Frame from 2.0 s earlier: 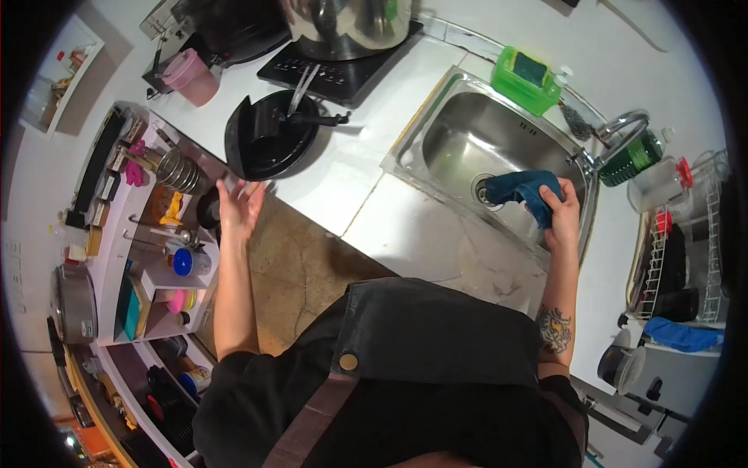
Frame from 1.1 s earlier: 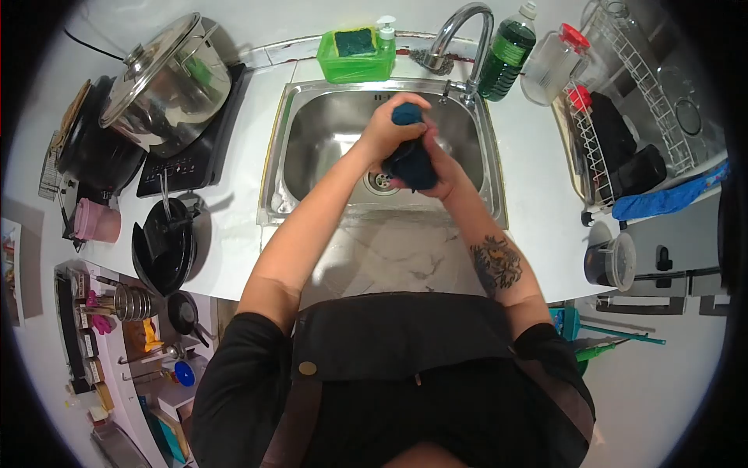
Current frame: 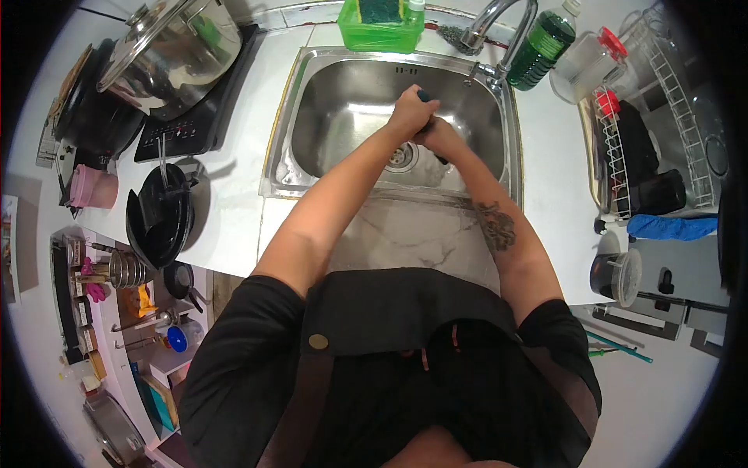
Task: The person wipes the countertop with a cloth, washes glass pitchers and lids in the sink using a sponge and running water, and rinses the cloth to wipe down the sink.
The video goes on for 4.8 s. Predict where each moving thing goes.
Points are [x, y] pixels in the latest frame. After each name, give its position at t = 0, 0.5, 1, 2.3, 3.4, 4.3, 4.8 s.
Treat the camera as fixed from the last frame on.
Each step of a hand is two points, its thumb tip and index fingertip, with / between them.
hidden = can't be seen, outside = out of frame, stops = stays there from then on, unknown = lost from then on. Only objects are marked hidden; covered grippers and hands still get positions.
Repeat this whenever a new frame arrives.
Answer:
dark teal cloth: [428, 119] [307, 187] [229, 239] [319, 184] [555, 216] stops
left hand: [436, 104]/[424, 100] [252, 243]/[247, 209] [211, 315]/[216, 311] [278, 226]/[259, 195] unknown
right hand: [410, 141]/[416, 132] [310, 124]/[305, 134] [235, 274]/[215, 262] [306, 165]/[295, 167] [598, 226]/[604, 215] unknown

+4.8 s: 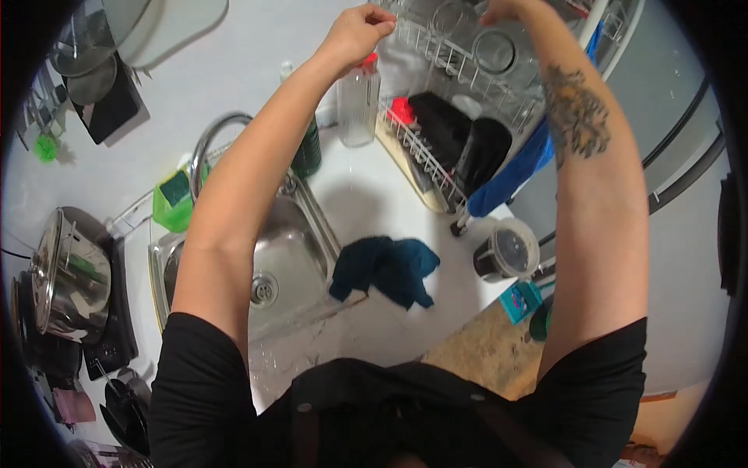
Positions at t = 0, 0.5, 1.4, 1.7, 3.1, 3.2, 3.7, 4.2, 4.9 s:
dark teal cloth: [383, 268] [369, 238] [348, 194] [346, 196] [343, 184] stops
wide ribbed glass pitcher: [453, 21] [452, 17] outside [447, 82] [451, 244] stops

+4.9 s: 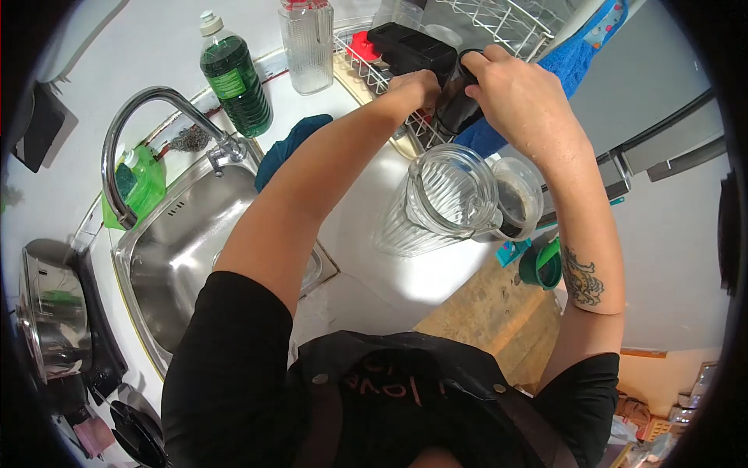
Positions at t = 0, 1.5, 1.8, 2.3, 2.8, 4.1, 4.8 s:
tall black tumbler: [463, 94] [448, 121] [449, 122] [440, 114] hidden [461, 115] hidden
left hand: [431, 102]/[430, 99] [429, 110]/[423, 114] [432, 108]/[425, 111] [432, 84]/[421, 78] [469, 147]/[483, 142] [408, 63]/[406, 66] [490, 117]/[492, 108]
right hand: [489, 82]/[481, 70] [466, 118]/[460, 105] [472, 135]/[468, 104] [470, 134]/[452, 104] [463, 130]/[451, 113] [421, 52]/[410, 39] [593, 205]/[588, 184]

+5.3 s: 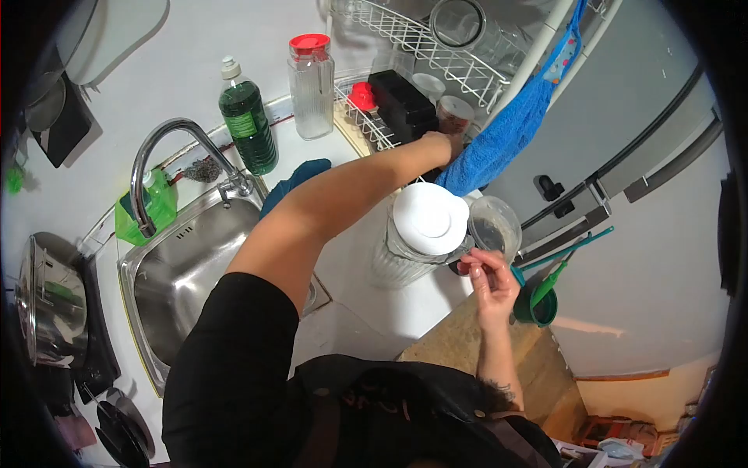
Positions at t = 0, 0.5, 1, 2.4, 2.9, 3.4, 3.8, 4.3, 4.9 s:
wide ribbed glass pitcher: [414, 246] [414, 246] [414, 246] [407, 248] [386, 245] [337, 206] [326, 196] [335, 193] [335, 193]
white pitcher lid: [430, 218] [430, 218] [430, 218] [430, 218] [390, 205] [343, 159] [331, 144] stops
smooth glass carafe: [472, 33] [472, 33] [472, 33] [458, 3] outside [537, 252] [458, 321] [481, 330] [489, 301]
left hand: [458, 164]/[454, 148] [482, 150]/[470, 116] [480, 143]/[468, 121] [383, 290]/[400, 215] [396, 273]/[364, 195] [344, 226]/[326, 155] [323, 219]/[315, 160] [418, 214]/[420, 208] [407, 213]/[412, 196]
right hand: [473, 267]/[473, 253] [438, 287]/[445, 273] [428, 288]/[430, 277] [449, 16]/outside unknown

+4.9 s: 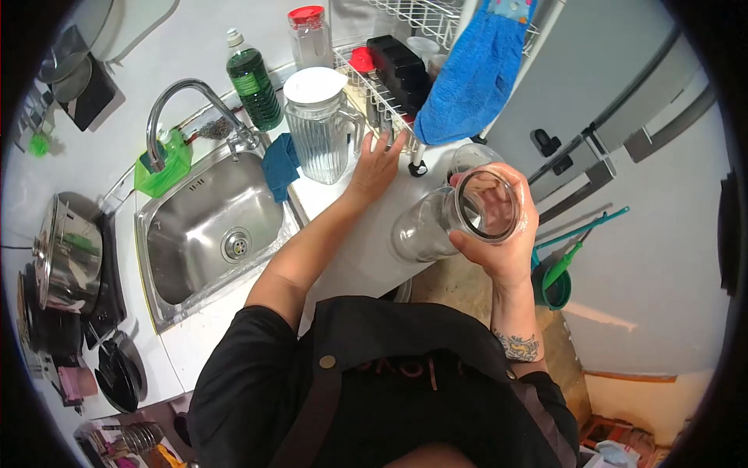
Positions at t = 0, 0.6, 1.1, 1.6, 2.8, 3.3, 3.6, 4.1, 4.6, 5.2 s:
wide ribbed glass pitcher: [319, 135] [319, 135] [319, 135] [319, 135] [319, 135] [319, 135] [319, 135] [313, 141] [349, 129] [364, 139]
white pitcher lid: [314, 85] [314, 85] [314, 85] [314, 85] [314, 85] [314, 85] [314, 85] [310, 88] [348, 92] [356, 88]
smooth glass carafe: [446, 220] [435, 206] [430, 203] [428, 200] [420, 211] [415, 220] [413, 214] [411, 208] stops
flat round red lid: hidden hidden hidden hidden [451, 137] [468, 168] [464, 166] [433, 156] stops
left hand: [393, 158]/[399, 142] [406, 153]/[407, 152] [408, 144]/[410, 131] [404, 134]/[400, 121] [465, 160]/[460, 125] [471, 198]/[471, 141] [479, 203]/[482, 122] [315, 132]/[301, 56] [338, 144]/[322, 86] [350, 135]/[352, 88]
right hand: [450, 238]/[481, 164] [426, 213]/[460, 148] [427, 206]/[456, 140] [424, 201]/[449, 137] [420, 187]/[450, 130] [413, 188]/[449, 134] [426, 211]/[451, 145] outside outside outside

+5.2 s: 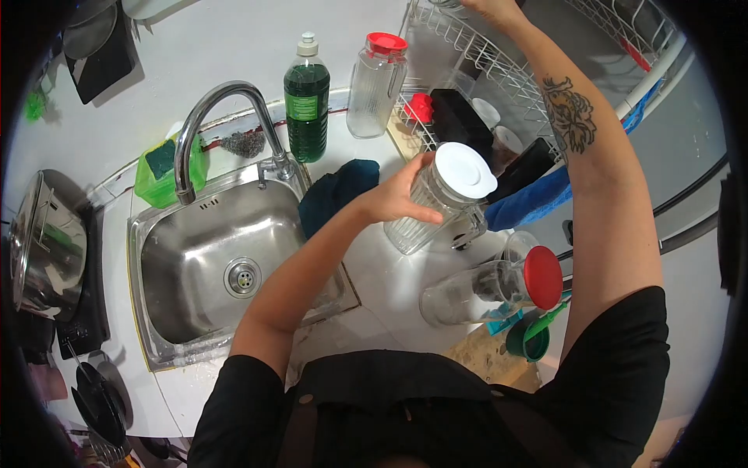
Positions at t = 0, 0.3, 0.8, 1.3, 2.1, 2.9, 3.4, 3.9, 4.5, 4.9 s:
textured glass pitcher with wrapped handle: [449, 5] [462, 11] [493, 27] [505, 26] [552, 59] [528, 10] [344, 111] [264, 239] [335, 214] [254, 282]
red stopper lid: [418, 108] [418, 108] hidden hidden [451, 93] hidden outside [93, 175] [147, 286] [187, 275]
left hand: [442, 218]/[442, 157] [433, 132]/[432, 125] [423, 119]/[426, 115] [427, 113]/[425, 108] [446, 97]/[457, 83] unknown
right hand: [466, 1]/outside outside outside outside unknown

